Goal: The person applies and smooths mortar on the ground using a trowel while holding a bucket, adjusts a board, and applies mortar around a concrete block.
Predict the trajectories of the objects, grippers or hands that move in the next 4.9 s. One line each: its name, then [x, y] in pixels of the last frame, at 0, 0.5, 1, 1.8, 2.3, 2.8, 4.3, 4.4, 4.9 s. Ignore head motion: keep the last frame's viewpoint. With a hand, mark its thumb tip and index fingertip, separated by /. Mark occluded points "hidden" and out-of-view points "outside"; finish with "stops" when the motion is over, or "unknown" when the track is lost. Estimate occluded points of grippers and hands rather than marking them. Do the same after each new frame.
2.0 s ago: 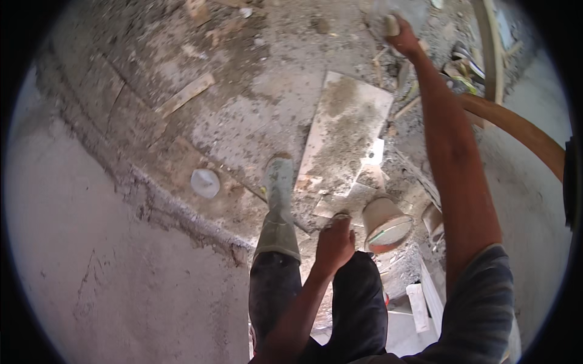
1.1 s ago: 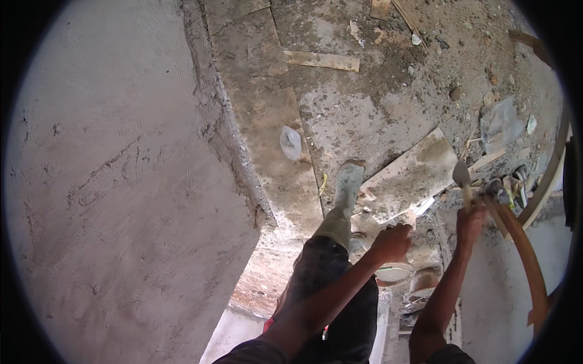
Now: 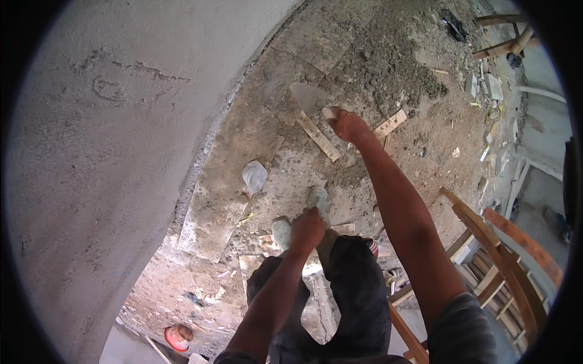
trowel with pale handle: [313, 101] [295, 96] [302, 105] [334, 78] [333, 45] [341, 41] [322, 42] [315, 47] [311, 52]
white translucent plastic container: [254, 177] [254, 177] [234, 200] [256, 218] [269, 228] stops
left hand: [328, 215]/[321, 206] [260, 191]/[249, 178] [290, 223]/[284, 202] [287, 231]/[284, 210] [280, 224]/[276, 205] [242, 195]/[234, 180] [267, 205]/[261, 189] [271, 207]/[263, 191] [278, 214]/[268, 197]
right hand: [331, 118]/[336, 108] [327, 104]/[318, 91] [328, 127]/[324, 112] [361, 94]/[354, 80] [360, 57]/[355, 47] [344, 59]/[343, 57] [338, 54]/[327, 42] [333, 60]/[321, 46] [334, 74]/[323, 60]

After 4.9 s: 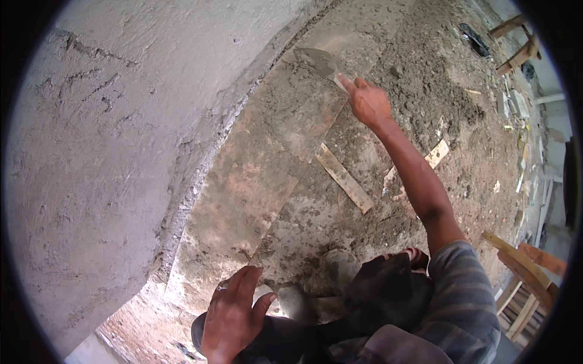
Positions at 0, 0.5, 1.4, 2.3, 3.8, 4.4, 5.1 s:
trowel with pale handle: [325, 67] [327, 107] [357, 101] [389, 4] [343, 55] [319, 86] [376, 41]
left hand: [275, 296]/[260, 272] [285, 309]/[270, 283] outside [233, 314]/[223, 298] [255, 325]/[242, 307] stops
right hand: [357, 94]/[341, 77] [340, 125]/[331, 105] [368, 112]/[363, 99] [387, 27]/[399, 1] [343, 69]/[345, 62] [331, 104]/[328, 87] [359, 68]/[365, 63]

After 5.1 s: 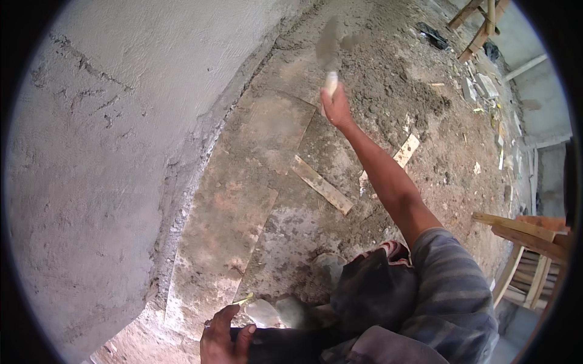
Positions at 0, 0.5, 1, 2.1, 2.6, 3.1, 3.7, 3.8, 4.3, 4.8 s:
trowel with pale handle: [330, 60] [341, 49] [243, 233] [244, 298] [209, 290] [206, 259] outside outside outside outside
left hand: [245, 326]/[232, 308] [257, 322]/[235, 305] [266, 331]/[243, 311] [255, 352]/[236, 337] [234, 359]/[229, 360] [245, 358]/[245, 353] outside outside outside outside
right hand: [317, 87]/[323, 82] [325, 82]/[329, 87] [271, 237]/[273, 223] [247, 263]/[229, 269] [215, 265]/[201, 269] [285, 300]/[255, 260] outside outside outside outside

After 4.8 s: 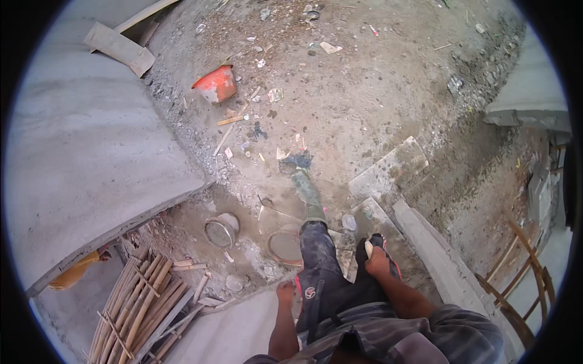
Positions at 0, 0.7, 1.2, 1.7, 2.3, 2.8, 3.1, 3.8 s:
trowel with pale handle: [368, 244] [294, 106] [276, 82] [296, 85] [345, 105] [376, 107] [400, 149] [425, 199]
orange bucket with yellow handle: [216, 85] [216, 85] [207, 88] [228, 80] [328, 28] [433, 59] [463, 99] [454, 105]
left hand: [288, 277]/[290, 279] [214, 89]/[211, 89] [209, 71]/[198, 69] [229, 66]/[230, 79] [307, 18]/[302, 24] [433, 40]/[427, 41] [464, 79]/[459, 80] [457, 74]/[448, 73]
right hand: [368, 260]/[373, 251] [294, 135]/[304, 123] [266, 103]/[279, 95] [272, 99]/[281, 101] [314, 100]/[322, 110] [354, 96]/[360, 109] [391, 126]/[385, 136] [422, 194]/[419, 202]

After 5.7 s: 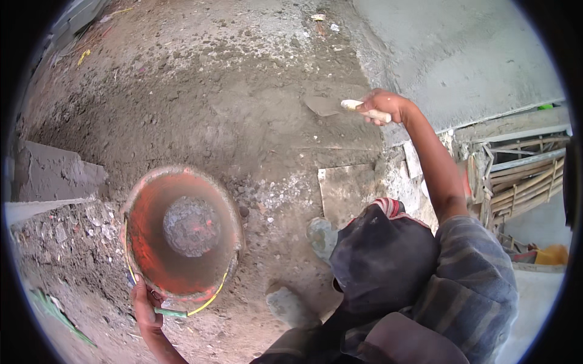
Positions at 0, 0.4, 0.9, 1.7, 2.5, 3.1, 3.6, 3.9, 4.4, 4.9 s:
trowel with pale handle: [335, 106] [313, 74] [280, 96] [213, 85] [226, 43] [236, 39] [177, 86] [207, 49] [159, 112] [182, 87]
orange bucket with yellow handle: [183, 234] [183, 236] [184, 236] [183, 237] [184, 239] [183, 237] [188, 233] [188, 234] [187, 234] [181, 249]
left hand: [136, 276]/[150, 278] [137, 277]/[150, 274] [139, 273]/[154, 277] [143, 279]/[157, 275] [144, 283]/[155, 274] [144, 279]/[155, 266] [147, 276]/[160, 268] [147, 278]/[159, 268] [154, 285]/[162, 273] [148, 296]/[157, 285]
right hand: [357, 93]/[355, 95] [336, 70]/[333, 71] [301, 89]/[300, 96] [223, 88]/[229, 88] [234, 52]/[245, 55] [240, 45]/[252, 49] [185, 89]/[189, 77] [215, 58]/[225, 53] [182, 105]/[178, 92] [209, 103]/[211, 93]

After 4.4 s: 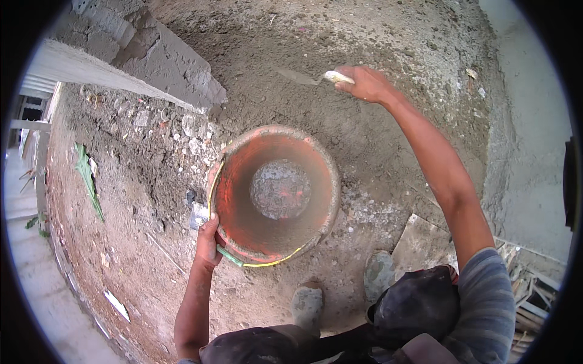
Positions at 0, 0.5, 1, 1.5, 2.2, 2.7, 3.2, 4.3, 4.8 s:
trowel with pale handle: [312, 78] [347, 71] [473, 227] [431, 228] [449, 214] [425, 217] [478, 227] [481, 179] [454, 224]
orange bucket with yellow handle: [274, 195] [258, 202] [253, 183] [248, 197] [229, 179] [231, 175] [245, 180] [244, 186] [242, 187]
left hand: [213, 216]/[226, 211] [200, 221]/[213, 217] [189, 193]/[203, 190] [187, 205]/[194, 205] [161, 196]/[175, 188] [174, 207]/[179, 193] [182, 199]/[190, 194] [179, 199]/[192, 193] [181, 203]/[188, 201]
right hand: [338, 86]/[337, 72] [365, 101]/[368, 93] [463, 246]/[468, 248] [435, 257]/[442, 241] [439, 233]/[450, 214] [422, 252]/[432, 232] [468, 240]/[468, 243] [480, 187]/[480, 189] [454, 242]/[449, 243]

